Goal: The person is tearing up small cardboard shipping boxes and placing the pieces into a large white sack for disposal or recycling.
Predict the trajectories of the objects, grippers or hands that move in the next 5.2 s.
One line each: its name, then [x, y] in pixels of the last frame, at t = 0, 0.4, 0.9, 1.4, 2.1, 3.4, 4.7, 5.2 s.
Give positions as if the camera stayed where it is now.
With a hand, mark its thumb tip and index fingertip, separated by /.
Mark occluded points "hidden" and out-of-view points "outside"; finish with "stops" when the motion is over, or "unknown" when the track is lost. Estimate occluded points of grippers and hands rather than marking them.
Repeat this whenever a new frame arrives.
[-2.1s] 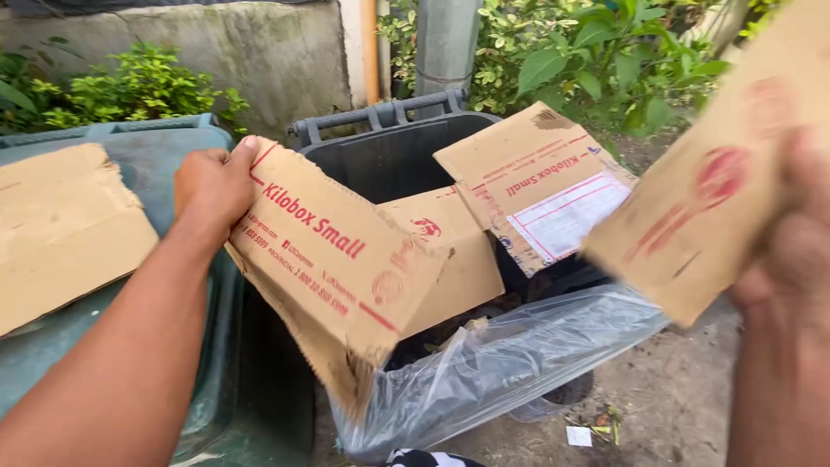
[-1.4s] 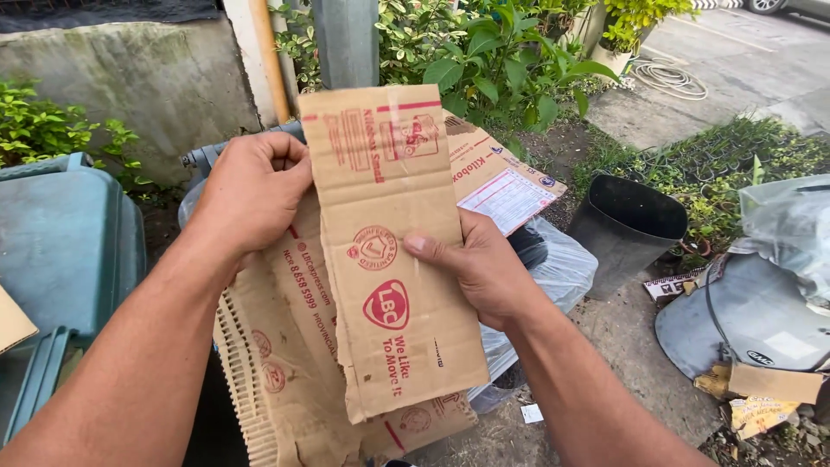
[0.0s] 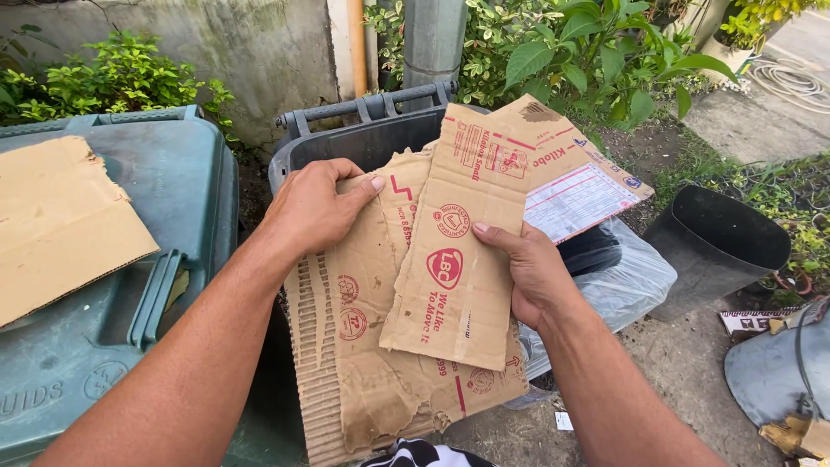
cardboard strip with LBC logo: [460, 236] [455, 246] [457, 209] [461, 197] [512, 135] [484, 188] [482, 141] [362, 183]
torn printed cardboard with exposed corrugation: [363, 324] [364, 327] [372, 334] [382, 345] [389, 281] [373, 279] [306, 213] [358, 354]
left hand: [381, 184]/[362, 185] [381, 175]/[369, 191] [387, 175]/[403, 178] [403, 183]/[422, 187] [378, 190]/[362, 170] [359, 165]/[373, 183] [278, 216]/[296, 199] [285, 204]/[341, 208]
right hand: [478, 226]/[471, 215] [467, 232]/[462, 220] [471, 201]/[474, 159] [469, 190]/[455, 169] [505, 148]/[509, 119] [503, 192]/[497, 167] [517, 107]/[492, 90] [388, 160]/[387, 146]

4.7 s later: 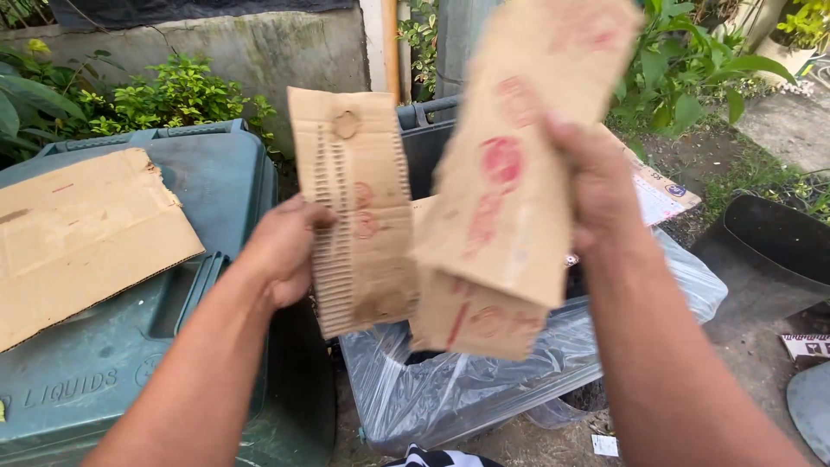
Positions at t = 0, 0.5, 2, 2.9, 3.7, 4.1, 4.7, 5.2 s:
cardboard strip with LBC logo: [521, 149] [410, 188] [292, 173] [151, 176] [165, 190] stops
torn printed cardboard with exposed corrugation: [357, 214] [407, 340] [309, 270] [188, 231] [185, 242] [181, 258] stops
plain brown cardboard sheet: [84, 240] [84, 240] [3, 207] outside [312, 141] [474, 259] [577, 309] [581, 318]
left hand: [328, 218]/[343, 203] [338, 205]/[385, 212] [101, 272]/[63, 226] outside [258, 187]/[234, 145] [461, 161]/[396, 3] [551, 188]/[491, 163] [512, 170]/[461, 163]
right hand: [556, 118]/[531, 103] [430, 168]/[429, 156] [324, 169]/[315, 178] [180, 168]/[190, 163] [432, 106]/[418, 85] [561, 210]/[539, 210] [566, 278]/[558, 247] [574, 252]/[573, 240]

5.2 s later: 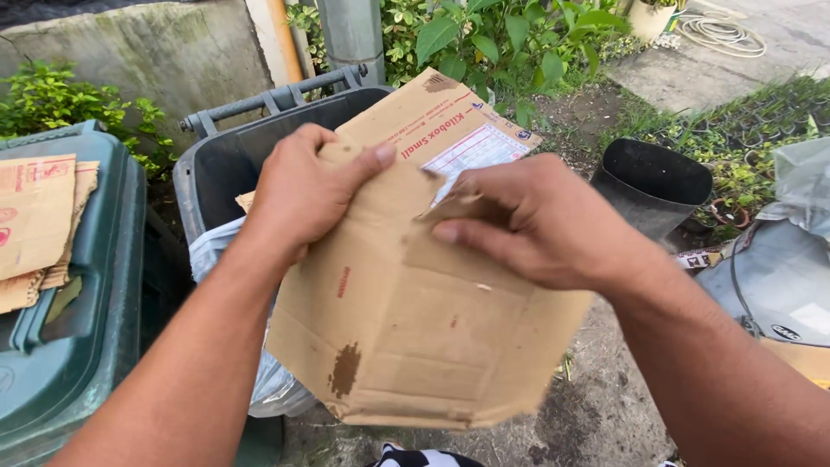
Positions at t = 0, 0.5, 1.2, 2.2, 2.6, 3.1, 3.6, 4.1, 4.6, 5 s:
plain brown cardboard sheet: [421, 311] [417, 227] [370, 197] [435, 174] [408, 193] [397, 245] [409, 296] [398, 296] [414, 233] [425, 204]
cardboard flap with dark stain and red number: hidden hidden hidden [10, 219] [85, 256] [94, 181] stops
left hand: [392, 165]/[348, 163] [288, 131]/[280, 148] [156, 85]/[155, 118] outside [111, 218]/[36, 199] [408, 134]/[393, 130] [458, 193]/[443, 192] [437, 198]/[436, 208] [415, 141]/[408, 150] [370, 101]/[268, 41]
right hand: [445, 240]/[446, 228] [567, 177]/[557, 174] [469, 189]/[456, 177] [500, 164]/[496, 142] [477, 176]/[471, 160] [477, 215]/[464, 202] [440, 225]/[440, 209] [428, 225]/[438, 210] [496, 202]/[479, 185] [510, 156]/[494, 146]

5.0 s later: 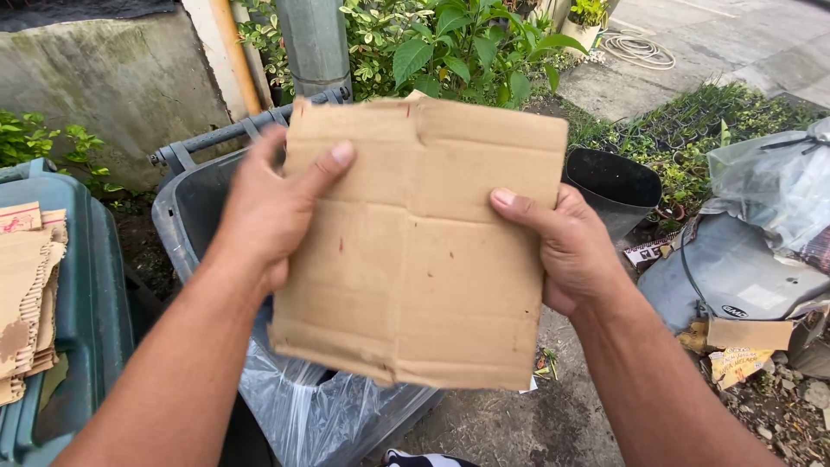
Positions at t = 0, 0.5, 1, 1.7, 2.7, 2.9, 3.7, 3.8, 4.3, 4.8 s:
plain brown cardboard sheet: [415, 244] [407, 247] [415, 246] [388, 246] [420, 224] [419, 221] [362, 234] [331, 258] outside outside
left hand: [352, 137]/[236, 73] [327, 131]/[328, 154] [356, 128]/[341, 137] [337, 138]/[306, 139] [343, 153]/[322, 166] [337, 170]/[316, 190] [237, 200]/[251, 213] [260, 213]/[287, 213] [5, 218]/outside [56, 272]/outside
right hand: [503, 194]/[483, 179] [479, 202]/[464, 181] [460, 208]/[458, 197] [448, 214]/[439, 214] [448, 209]/[438, 205] [430, 224]/[428, 225] [394, 176]/[382, 167] [347, 206]/[347, 188] [299, 250]/[329, 215] [331, 284]/[334, 278]

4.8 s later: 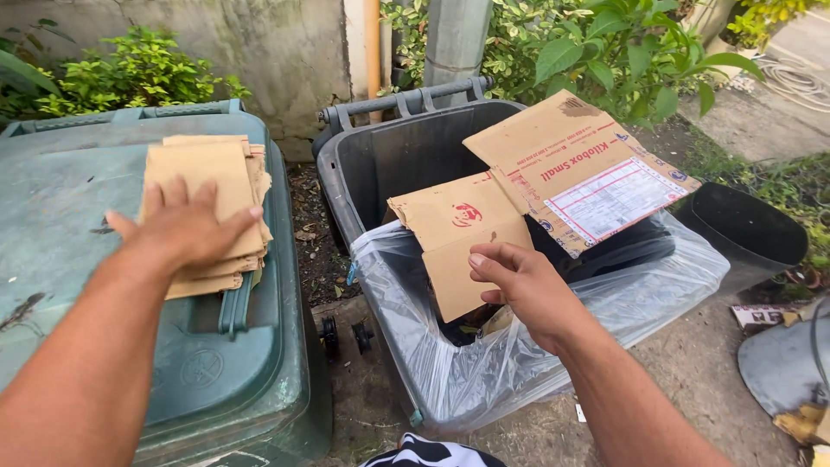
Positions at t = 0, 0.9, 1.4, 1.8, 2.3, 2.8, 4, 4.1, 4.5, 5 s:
plain brown cardboard sheet: [201, 195] [274, 184] stops
cardboard panel with round red logo and stains: [464, 236] [471, 231] [517, 141] [551, 132] [432, 195] [426, 204] [497, 167] [544, 152] [597, 156] [665, 189]
Kilobox cardboard panel with shipping label: [580, 171] [580, 171] [606, 126] [650, 198] [632, 203] [717, 140] [614, 217] [664, 215] stops
left hand: [240, 202]/[187, 162] [414, 190]/[410, 204] [437, 177]/[437, 155] [451, 130]/[448, 107] [322, 106]/[324, 127] [289, 128]/[301, 141] [368, 128]/[365, 126] [409, 122]/[403, 112] [439, 134]/[424, 101] [655, 95]/[657, 37]
right hand: [475, 258]/[468, 254] [585, 238]/[569, 241] [611, 161]/[628, 130] [571, 161]/[579, 120] [621, 138]/[656, 125] outside/[788, 12] [600, 166]/[624, 162] [613, 133]/[585, 146] [627, 114]/[612, 95] [622, 165]/[620, 149]

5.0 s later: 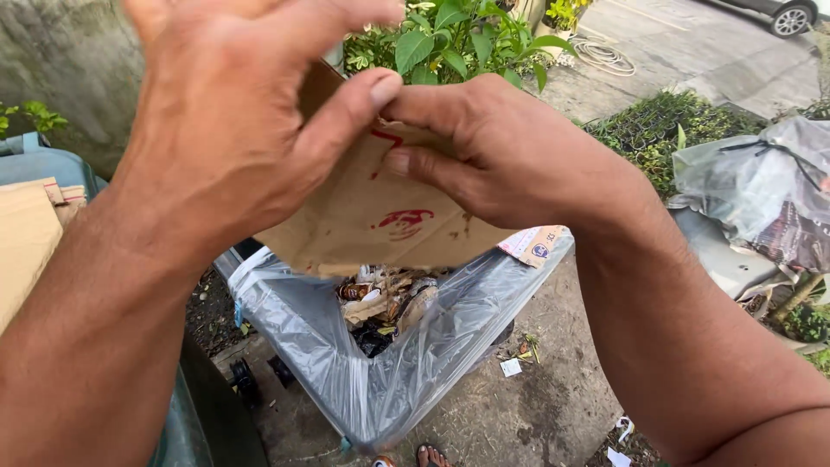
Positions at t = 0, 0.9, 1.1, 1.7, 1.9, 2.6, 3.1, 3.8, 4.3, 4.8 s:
cardboard panel with round red logo and stains: [396, 208] [391, 325] [385, 346] [381, 360] [388, 370] [359, 250] [355, 236] [479, 129] [439, 217] [406, 243]
cardboard flap with small red emblem: hidden hidden hidden hidden hidden hidden hidden [190, 282] outside outside
left hand: [393, 73]/outside [351, 184]/[345, 205] [344, 218]/[339, 240] [345, 229]/[327, 259] [329, 259]/[324, 269] [222, 181]/[228, 198] [168, 183]/[179, 221] [119, 217]/[117, 245] outside [168, 186]/[91, 155]
right hand: [397, 162]/[395, 141] [355, 215]/[389, 217] [349, 249]/[377, 249] [362, 310]/[365, 293] [356, 312]/[348, 292] [448, 191]/[464, 180] [459, 184]/[438, 175] [528, 137]/[514, 126] [513, 178]/[501, 170] [471, 196]/[454, 195]

